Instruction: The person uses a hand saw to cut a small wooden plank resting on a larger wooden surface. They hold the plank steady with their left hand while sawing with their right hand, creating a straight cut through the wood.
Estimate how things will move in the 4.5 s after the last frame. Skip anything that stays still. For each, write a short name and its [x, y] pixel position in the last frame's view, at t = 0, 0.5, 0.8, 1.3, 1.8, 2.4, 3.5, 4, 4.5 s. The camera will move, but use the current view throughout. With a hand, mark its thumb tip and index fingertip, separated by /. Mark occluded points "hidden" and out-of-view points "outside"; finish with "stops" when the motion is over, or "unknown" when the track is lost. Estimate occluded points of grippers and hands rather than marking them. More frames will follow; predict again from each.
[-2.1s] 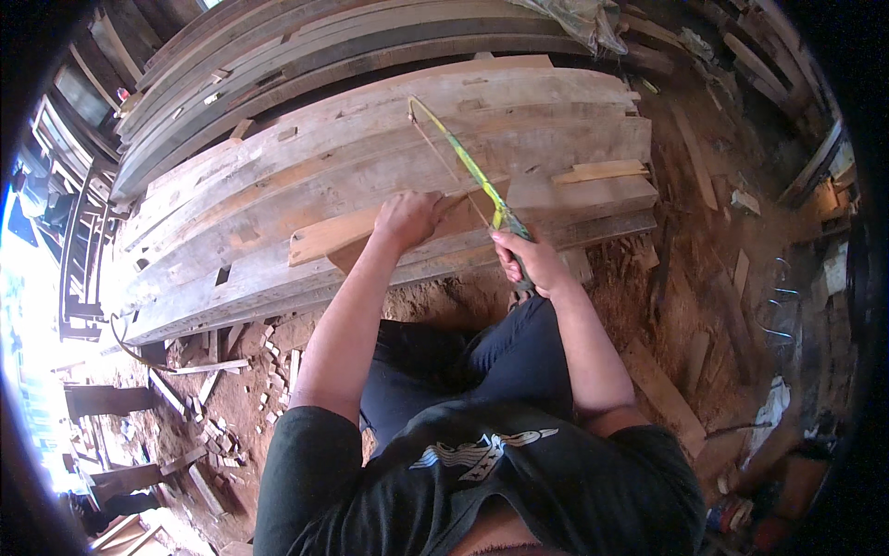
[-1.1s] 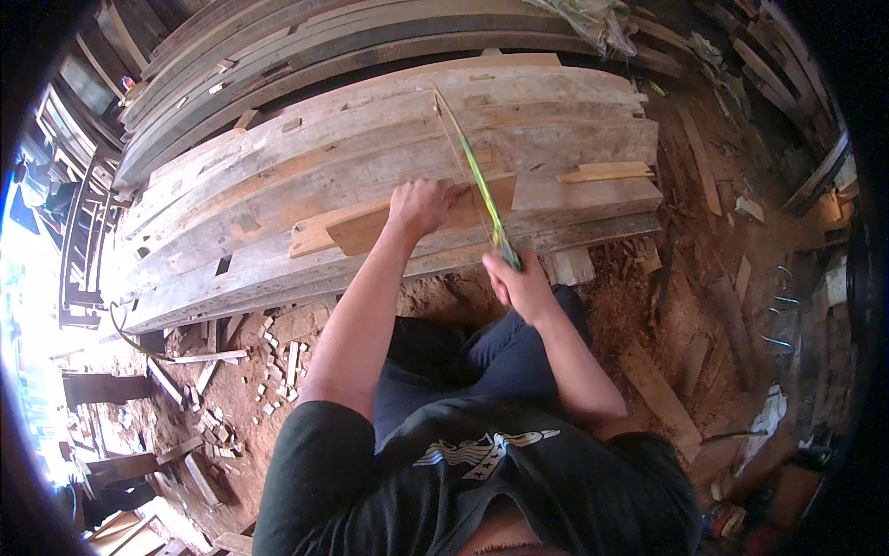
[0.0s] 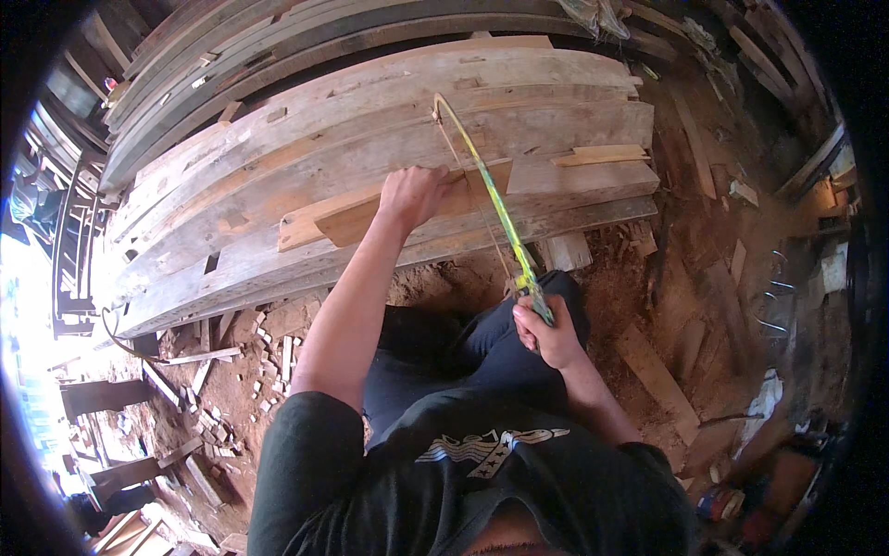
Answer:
yellow-green hacksaw: [496, 203] [471, 150] [504, 211] [468, 158] [470, 160] [473, 165] [490, 193] [462, 161] [470, 148]
right hand: [513, 308]/[525, 327] [473, 205]/[489, 231] [525, 315]/[538, 339] [477, 233]/[493, 253] [477, 233]/[493, 255] [495, 241]/[505, 257] [506, 275]/[521, 293] [466, 231]/[484, 253] [475, 202]/[490, 226]

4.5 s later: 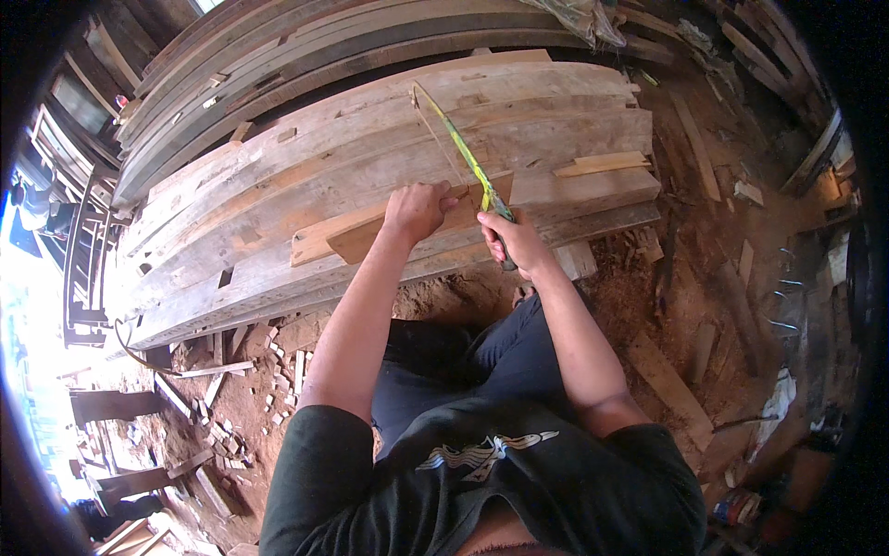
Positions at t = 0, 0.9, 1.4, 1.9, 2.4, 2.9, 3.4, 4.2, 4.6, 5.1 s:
yellow-green hacksaw: [471, 163] [471, 161] [469, 183] [478, 187] [480, 178] [475, 175] [478, 176] [463, 162] [480, 180] [464, 169]
right hand: [478, 215]/[493, 237] [472, 212]/[488, 236] [471, 250]/[487, 274] [486, 261]/[497, 279] [494, 243]/[507, 262] [486, 239]/[502, 262] [493, 245]/[508, 265] [469, 227]/[485, 246] [500, 251]/[510, 265] [478, 243]/[493, 259]

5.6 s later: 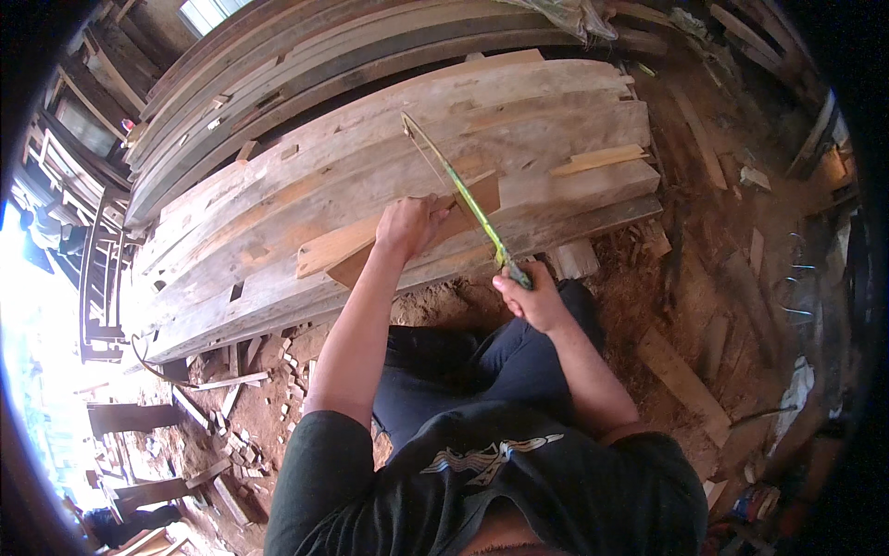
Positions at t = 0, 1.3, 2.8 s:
yellow-green hacksaw: [469, 203] [471, 191] [448, 160]
right hand: [493, 278]/[505, 291] [495, 256]/[505, 270] [461, 217]/[476, 234]

